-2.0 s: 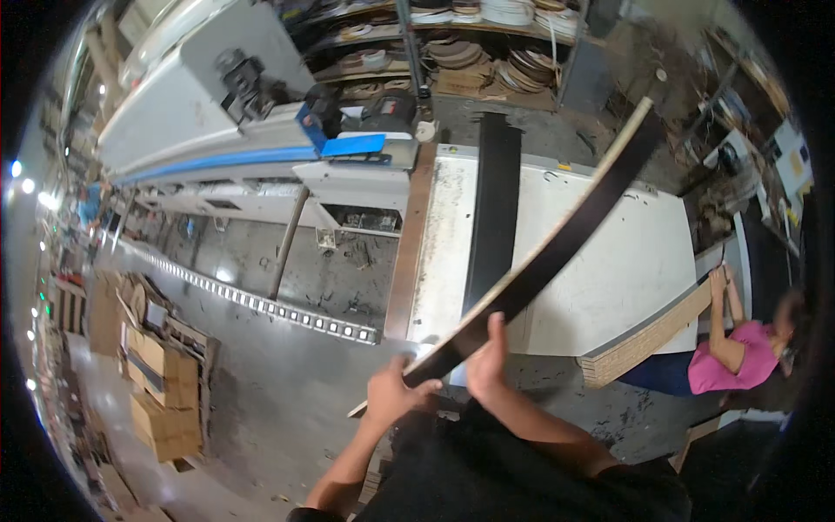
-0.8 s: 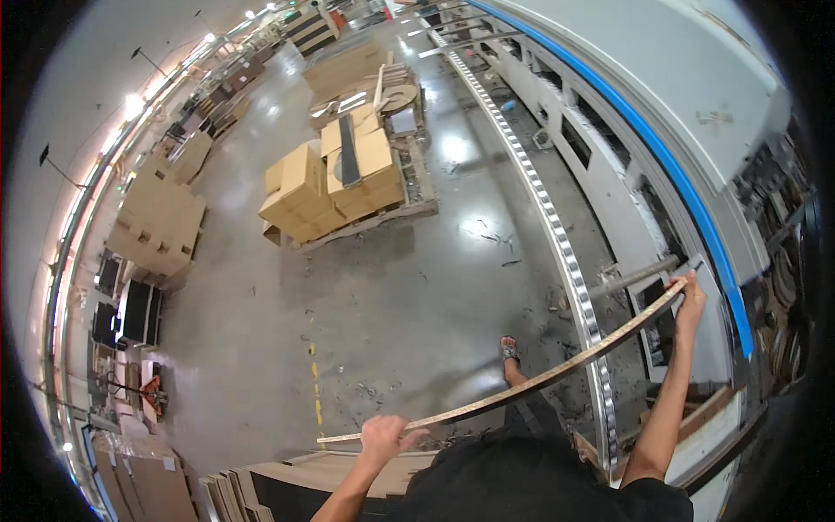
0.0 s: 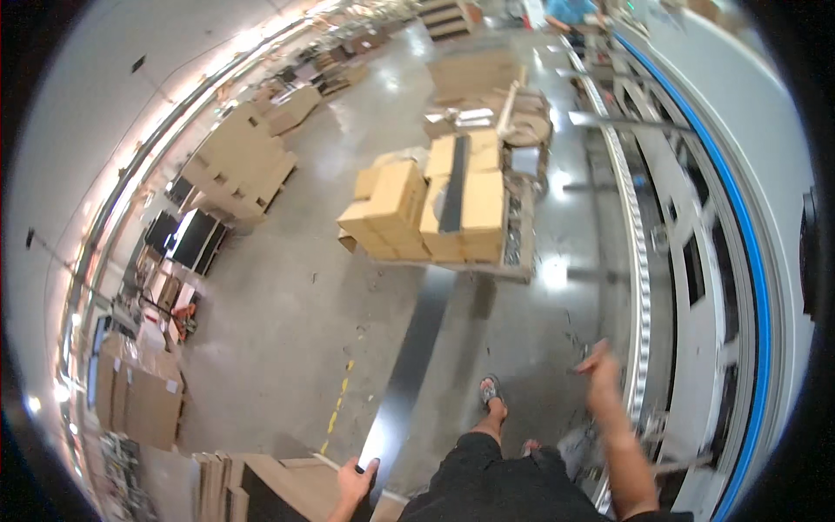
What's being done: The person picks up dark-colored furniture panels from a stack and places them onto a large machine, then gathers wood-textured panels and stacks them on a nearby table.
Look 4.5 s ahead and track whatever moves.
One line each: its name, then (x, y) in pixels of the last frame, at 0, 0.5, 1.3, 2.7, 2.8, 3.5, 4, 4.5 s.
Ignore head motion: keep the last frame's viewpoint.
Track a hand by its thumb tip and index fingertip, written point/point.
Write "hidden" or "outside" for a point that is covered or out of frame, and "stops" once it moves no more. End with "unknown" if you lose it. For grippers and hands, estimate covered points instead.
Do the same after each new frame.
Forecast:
long black panel: (408, 372) (463, 252) (436, 192) (450, 170) (450, 170) hidden hidden hidden
small metal scraper blade: hidden hidden (519, 219) (524, 252) (507, 238) hidden hidden hidden
left hand: (377, 462)/(364, 464) (433, 353)/(417, 339) (432, 261)/(412, 255) (494, 204)/(496, 203) (503, 212)/(518, 201) (528, 275)/(541, 268) (524, 398)/(537, 398) outside
right hand: (603, 342)/(588, 365) (473, 295)/(492, 297) (521, 225)/(516, 233) (523, 255)/(521, 263) (506, 244)/(504, 251) (438, 383)/(439, 383) (422, 465)/(423, 470) outside

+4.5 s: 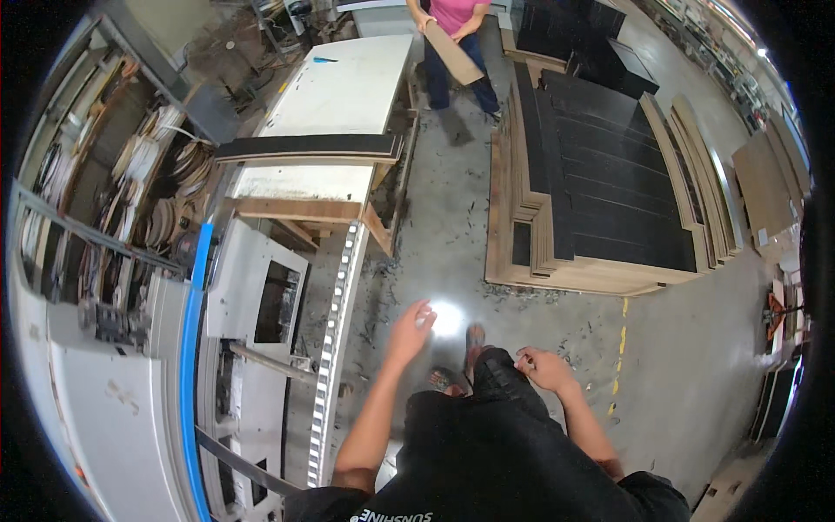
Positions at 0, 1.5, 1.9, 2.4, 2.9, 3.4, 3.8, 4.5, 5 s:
stack of black panels with wood edges: (308, 147) (298, 156) (300, 151) (304, 157) (310, 147) (350, 88) (364, 75) (364, 67) (372, 71)
left hand: (435, 317)/(425, 302) (328, 149)/(325, 162) (340, 150)/(312, 167) (332, 147)/(302, 164) (307, 136)/(290, 158) (354, 61)/(335, 71) (371, 56)/(348, 57) (376, 63)/(348, 63) (381, 125)/(359, 126)
right hand: (518, 366)/(521, 356) (403, 166)/(408, 187) (404, 167)/(413, 185) (402, 192)/(410, 217) (397, 178)/(403, 202) (397, 144)/(398, 161) (382, 99)/(368, 117) (373, 96)/(387, 91) (381, 99)/(392, 93)

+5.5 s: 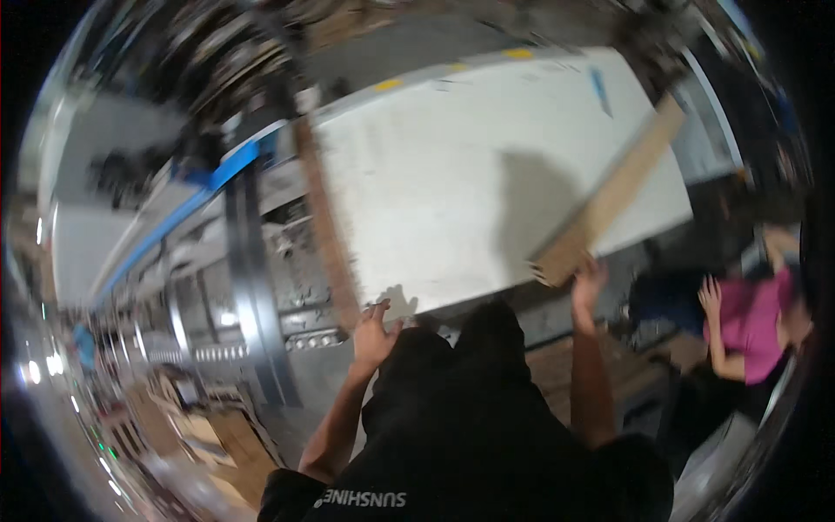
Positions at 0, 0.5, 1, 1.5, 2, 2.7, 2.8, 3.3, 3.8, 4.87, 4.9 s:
stack of black panels with wood edges: (611, 196) (611, 196) (611, 196) (611, 196) (611, 196) (640, 213) (633, 215) (640, 213) (649, 209) (648, 224) (648, 224)
long black panel: (245, 274) (248, 279) (263, 250) (283, 216) (476, 200) (587, 175) (605, 179) (647, 198) hidden hidden hidden
left hand: (400, 319)/(386, 301) (250, 303)/(242, 309) (288, 306)/(265, 300) (313, 301)/(286, 282) (417, 316)/(390, 277) (543, 204)/(534, 188) (566, 202)/(559, 186) (613, 225)/(611, 203) (457, 288)/(457, 284) (254, 309)/(233, 316) (246, 311)/(225, 319)
right hand: (581, 261)/(599, 257) (508, 314)/(509, 309) (507, 341)/(508, 340) (453, 307)/(459, 299) (433, 230)/(423, 241) (606, 245)/(637, 255) (602, 262)/(629, 269) (604, 257)/(631, 267) (592, 261)/(633, 271) (529, 271)/(541, 257) (521, 274)/(533, 261)

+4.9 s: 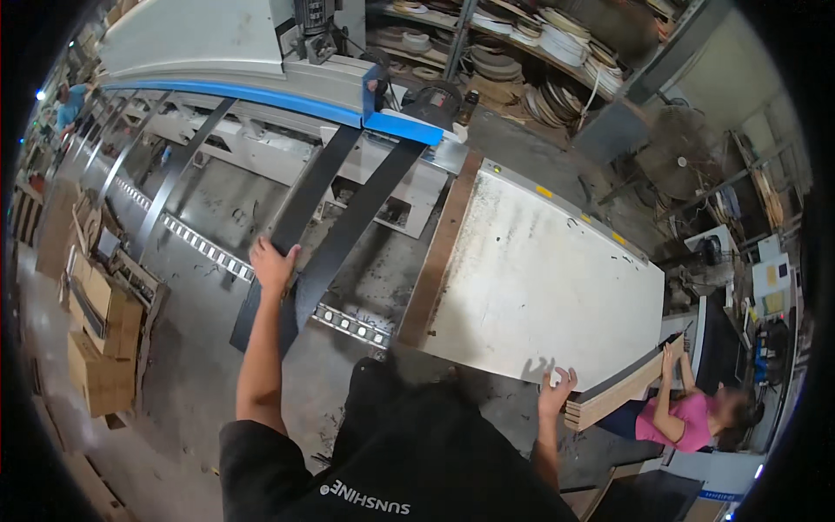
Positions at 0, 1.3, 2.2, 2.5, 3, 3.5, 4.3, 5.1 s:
long black panel: (292, 222) (359, 247) (458, 264) (466, 254) (466, 255) (485, 259) stops
long black panel: hidden (231, 197) (231, 197) (231, 197) (231, 197) (231, 197) (231, 197) (405, 244)
left hand: (295, 246)/(264, 234) (358, 294)/(325, 261) (456, 290)/(435, 261) (464, 284)/(452, 274) (455, 299)/(441, 294) (435, 365)/(417, 357) (360, 302)/(343, 292) (409, 254)/(394, 259)
right hand: (546, 375)/(558, 370) (470, 445)/(465, 440) (531, 431)/(516, 434) (526, 420)/(521, 422) (540, 409)/(534, 414) (534, 401)/(532, 401) (515, 395)/(516, 393) (445, 385)/(458, 370)

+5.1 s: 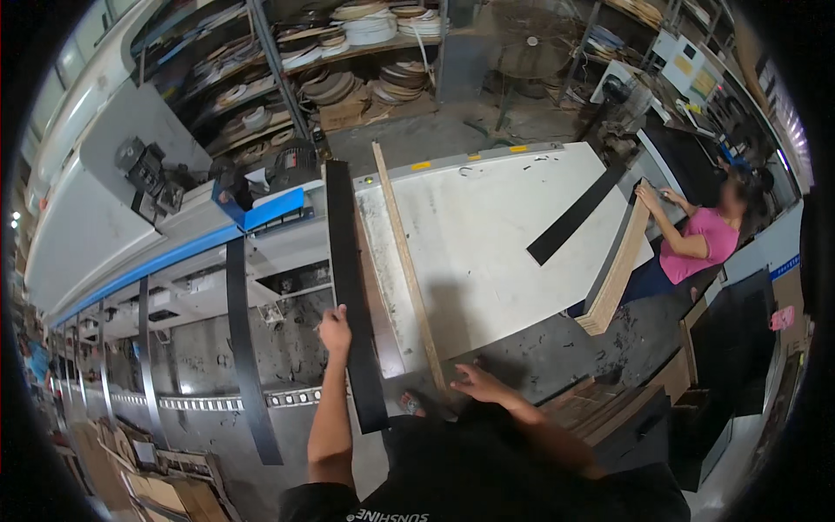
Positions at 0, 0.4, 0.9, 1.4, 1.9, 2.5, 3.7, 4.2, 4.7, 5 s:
long black panel: (350, 294) (369, 280) (361, 280) (400, 264) stops
long black panel: (578, 213) (578, 213) (578, 213) (586, 206) (576, 243) (526, 276) (567, 220) (574, 208) (556, 267) (518, 302)
long black panel: hidden hidden hidden hidden hidden (638, 210) (638, 210) (637, 201) (633, 228) (576, 262)
left hand: (343, 305)/(337, 316) (387, 297)/(382, 302) (401, 309)/(373, 301) (530, 264)/(514, 233) (502, 332)/(487, 289) (466, 385)/(433, 355) (536, 272)/(514, 247) (538, 257)/(518, 230) (497, 366)/(482, 332) (500, 381)/(463, 348)
right hand: (451, 385)/(457, 364) (476, 380)/(475, 372) (498, 362)/(495, 370) (527, 366)/(520, 365) (543, 297)/(528, 302) (483, 318)/(465, 332) (555, 333)/(543, 336) (580, 334)/(564, 335) (552, 263)/(535, 275) (514, 308)/(513, 308)

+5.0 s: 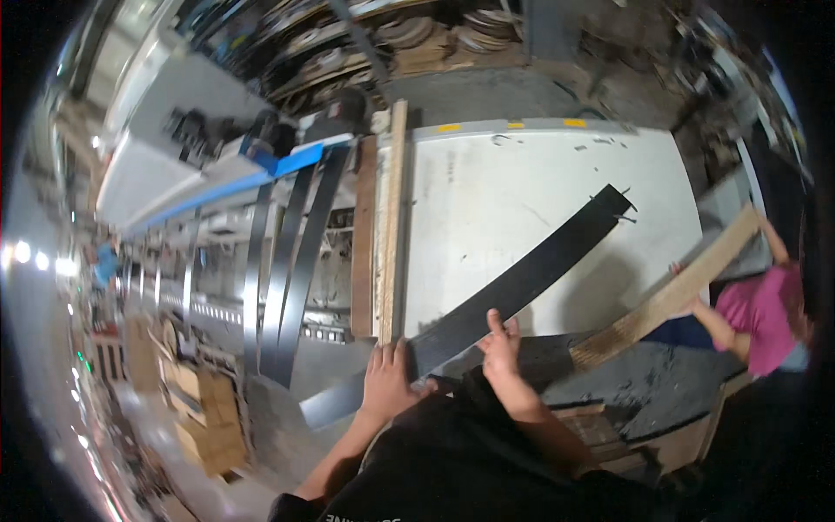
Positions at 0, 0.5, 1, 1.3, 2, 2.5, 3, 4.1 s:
long black panel: (483, 311) (343, 321) (310, 352) (315, 362) (303, 392) (254, 414) (238, 451) (173, 411)
long black panel: (489, 311) (243, 341) (242, 361) (254, 368) (260, 388) (203, 428) (202, 454) (147, 417)
small metal scraper blade: hidden hidden hidden hidden (222, 280) (176, 333) hidden hidden
left hand: (431, 384)/(401, 337) (344, 421)/(316, 394) (324, 449)/(302, 428) (333, 464)/(310, 441) (322, 479)/(302, 461) (278, 480)/(267, 465) (263, 486)/(256, 483) (187, 436)/(193, 441)
right hand: (492, 312)/(498, 311) (396, 298)/(406, 271) (207, 312)/(217, 306) (192, 313)/(204, 302) (219, 269)/(221, 286) (168, 333)/(183, 330) (125, 299)/(134, 296) (172, 427)/(179, 428)

